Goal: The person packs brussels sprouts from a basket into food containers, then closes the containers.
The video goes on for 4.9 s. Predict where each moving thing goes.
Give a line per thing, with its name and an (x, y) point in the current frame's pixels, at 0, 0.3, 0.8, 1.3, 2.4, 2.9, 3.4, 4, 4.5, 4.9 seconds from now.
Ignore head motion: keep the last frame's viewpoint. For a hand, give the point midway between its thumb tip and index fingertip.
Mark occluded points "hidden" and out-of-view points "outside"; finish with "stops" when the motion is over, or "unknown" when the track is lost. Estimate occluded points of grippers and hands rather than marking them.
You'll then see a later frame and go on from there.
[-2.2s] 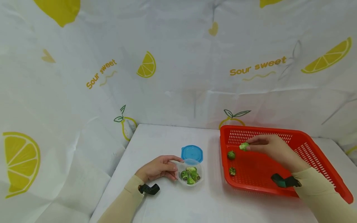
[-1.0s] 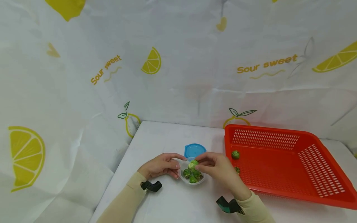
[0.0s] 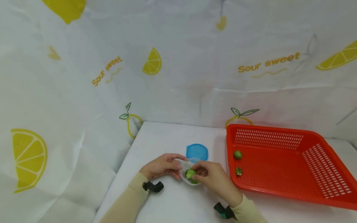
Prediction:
round green brussels sprout: (238, 155) (238, 155) (238, 155) (238, 155) (238, 155) (238, 155) (237, 154) (237, 154) (241, 151) (246, 150)
right hand: (195, 176) (195, 177) (198, 175) (230, 157) (244, 152) (242, 155) (241, 156) (241, 156) (245, 153) (250, 151)

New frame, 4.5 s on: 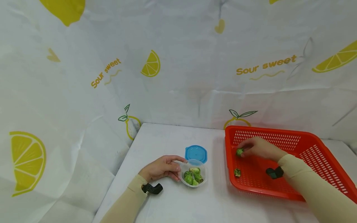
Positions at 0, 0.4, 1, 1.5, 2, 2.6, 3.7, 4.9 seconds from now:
round green brussels sprout: (240, 152) (245, 151) (246, 150) (242, 149) (222, 152) (196, 160) (187, 168) (190, 169)
right hand: (243, 154) (248, 152) (249, 152) (245, 151) (226, 153) (199, 161) (190, 169) (233, 154)

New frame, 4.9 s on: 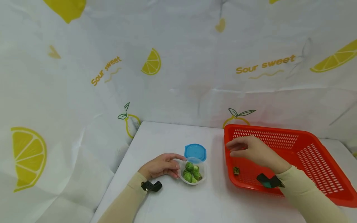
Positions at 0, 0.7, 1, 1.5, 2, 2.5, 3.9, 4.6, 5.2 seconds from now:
small browned brussels sprout: (237, 170) (237, 170) (237, 170) (237, 170) (237, 171) (236, 170) (242, 160) (247, 158) (215, 162)
right hand: (232, 152) (244, 160) (242, 165) (241, 168) (241, 169) (241, 170) (248, 163) (254, 161) (221, 163)

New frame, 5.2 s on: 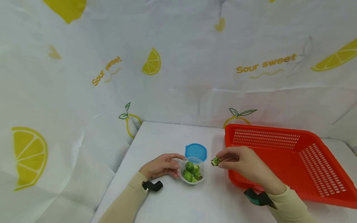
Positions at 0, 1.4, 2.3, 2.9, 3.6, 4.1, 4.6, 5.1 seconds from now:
small browned brussels sprout: (215, 162) (195, 170) (194, 169) (194, 169) (194, 169) (194, 169) hidden hidden
blue plastic lid: (196, 152) (196, 152) (196, 152) (195, 151) (193, 141) (191, 151) (190, 161) (190, 166)
left hand: (186, 164) (186, 164) (188, 146) (190, 147) (185, 137) (183, 146) (183, 153) (183, 158)
right hand: (221, 163) (200, 165) (210, 148) (211, 149) (210, 143) (208, 153) (206, 162) (205, 168)

